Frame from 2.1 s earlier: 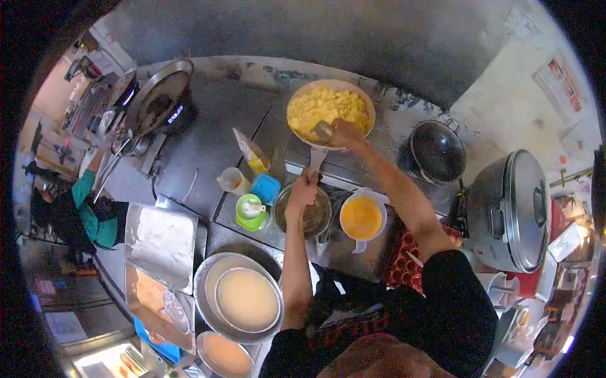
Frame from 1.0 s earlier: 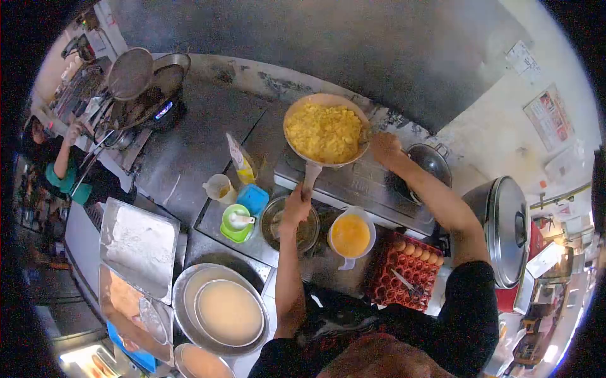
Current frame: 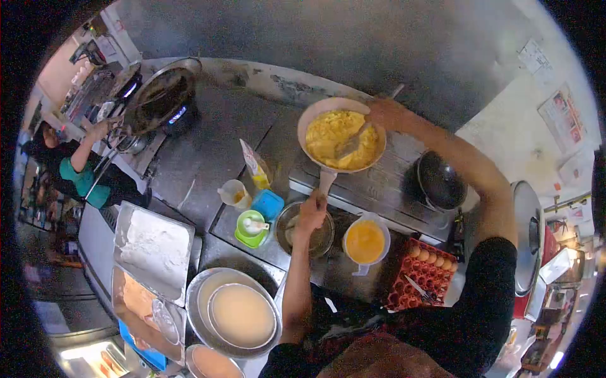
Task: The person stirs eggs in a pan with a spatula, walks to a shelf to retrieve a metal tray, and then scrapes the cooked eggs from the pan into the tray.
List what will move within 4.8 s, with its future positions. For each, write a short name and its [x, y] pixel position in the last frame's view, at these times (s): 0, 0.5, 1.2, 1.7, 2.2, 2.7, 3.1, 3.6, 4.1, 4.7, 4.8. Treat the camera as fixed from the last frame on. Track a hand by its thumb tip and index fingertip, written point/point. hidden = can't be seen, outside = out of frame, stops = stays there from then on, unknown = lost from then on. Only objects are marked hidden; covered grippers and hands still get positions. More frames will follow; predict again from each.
spatula: [365, 127] [383, 118] [351, 149] [368, 137] [388, 121] [349, 161] [360, 141] [358, 145] [381, 140] [348, 145] [354, 146]
right hand: [374, 117]/[368, 119] [382, 115]/[382, 111] [359, 148]/[358, 144] [373, 147]/[369, 140] [402, 118]/[400, 115] [344, 161]/[347, 155] [368, 149]/[361, 146] [364, 153]/[356, 148] [386, 133]/[384, 134] [352, 148]/[355, 152] [355, 148]/[360, 153]

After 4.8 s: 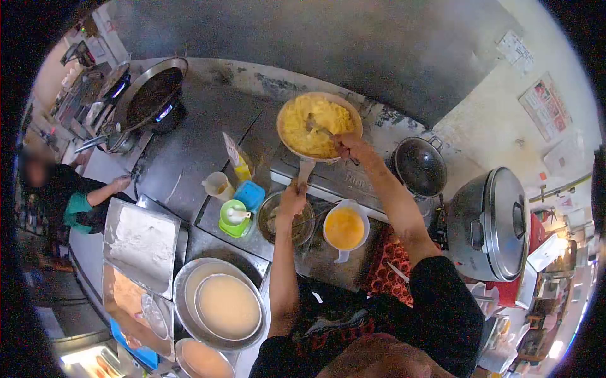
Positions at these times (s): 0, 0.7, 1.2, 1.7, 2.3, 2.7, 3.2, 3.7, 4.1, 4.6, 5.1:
spatula: [330, 136] [337, 137] [351, 136] [331, 103] [347, 140] [350, 116] [325, 154] [330, 129] [365, 117] [319, 153] [346, 134]
right hand: [332, 138]/[336, 143] [337, 147]/[343, 149] [357, 134]/[368, 132] [339, 107]/[336, 102] [365, 150]/[347, 141] [364, 114]/[366, 110] [332, 157]/[330, 150] [332, 133]/[331, 134] [378, 119]/[375, 116] [323, 155]/[319, 148] [353, 136]/[354, 142]

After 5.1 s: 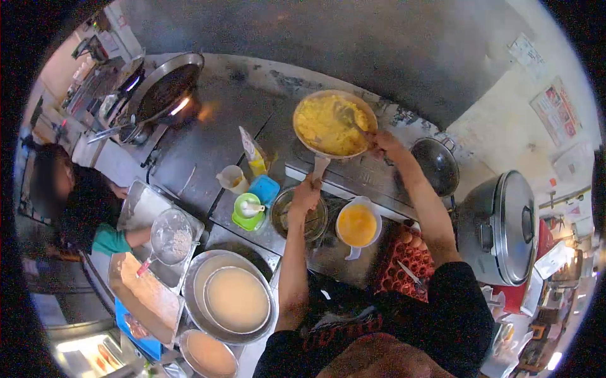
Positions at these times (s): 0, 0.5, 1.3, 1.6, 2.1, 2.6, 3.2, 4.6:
spatula: [362, 132] [352, 138] [358, 124] [348, 135] [374, 139] [341, 91] [363, 96] [357, 135]
right hand: [368, 134]/[369, 140] [361, 144]/[357, 138] [364, 130]/[364, 133] [344, 145]/[343, 134] [378, 141]/[381, 138] [351, 90]/[349, 87] [368, 91]/[369, 91] [363, 136]/[360, 141]

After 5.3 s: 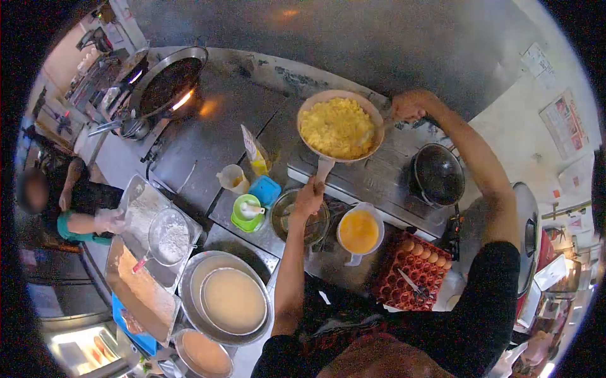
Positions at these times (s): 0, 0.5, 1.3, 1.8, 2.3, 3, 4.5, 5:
spatula: [389, 119] [326, 134] [373, 158] [370, 155] [377, 145] [361, 98] [337, 149] [359, 131]
right hand: [402, 120]/[404, 122] [327, 135]/[328, 138] [378, 170]/[375, 166] [380, 174]/[379, 183] [396, 144]/[399, 142] [371, 108]/[370, 105] [346, 156]/[344, 151] [364, 145]/[356, 129]

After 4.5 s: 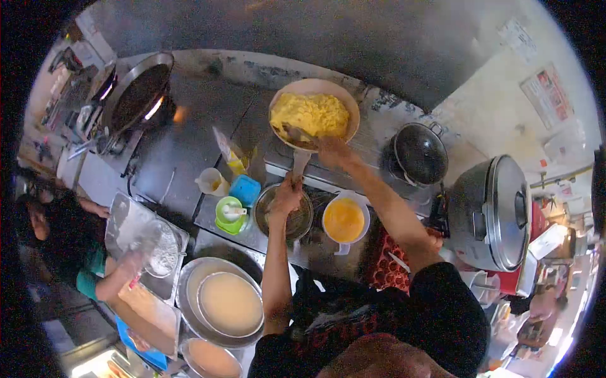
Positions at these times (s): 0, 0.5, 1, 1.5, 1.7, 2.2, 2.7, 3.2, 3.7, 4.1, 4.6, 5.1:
spatula: [312, 140] [334, 118] [362, 132] [337, 114] [333, 110] [359, 122] [345, 105] [345, 125] [336, 125] [324, 146] [345, 124] [343, 120]
right hand: [322, 145]/[319, 141] [339, 132]/[330, 116] [374, 134]/[372, 132] [347, 124]/[346, 122] [336, 120]/[331, 113] [383, 124]/[382, 121] [355, 112]/[353, 106] [358, 131]/[352, 127] [349, 129]/[340, 125] [330, 155]/[329, 151] [350, 131]/[348, 131] [362, 122]/[353, 117]

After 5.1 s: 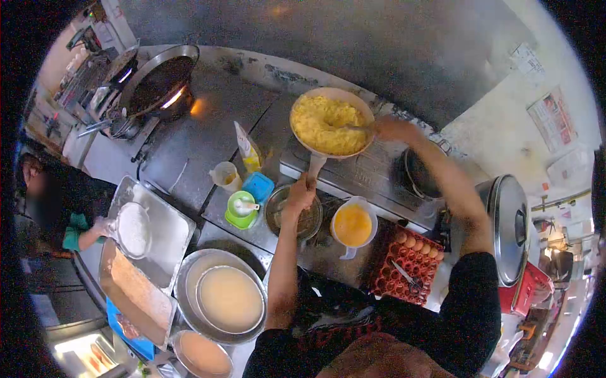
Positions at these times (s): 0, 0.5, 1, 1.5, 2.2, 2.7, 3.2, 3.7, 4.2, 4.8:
beige frying pan: [331, 124] [332, 125] [334, 123] [336, 124] [336, 124] [337, 124] [337, 124] [335, 124] [347, 128] hidden
spatula: [361, 129] [345, 142] [341, 132] [351, 134] [326, 142] [365, 128] [369, 135] [352, 130] [361, 145] hidden
left hand: [314, 181]/[307, 177] [314, 182]/[309, 178] [315, 180]/[308, 176] [317, 180]/[313, 178] [314, 182]/[311, 182] [317, 183]/[313, 177] [317, 180]/[312, 180] [316, 180]/[311, 179] [325, 185]/[327, 173] [436, 219]/[436, 213]
right hand: [378, 133]/[370, 127] [346, 145]/[341, 138] [343, 142]/[339, 133] [352, 142]/[351, 140] [325, 150]/[327, 153] [368, 137]/[364, 141] [388, 137]/[390, 139] [363, 142]/[362, 139] [354, 156]/[358, 156] [434, 351]/[432, 352]

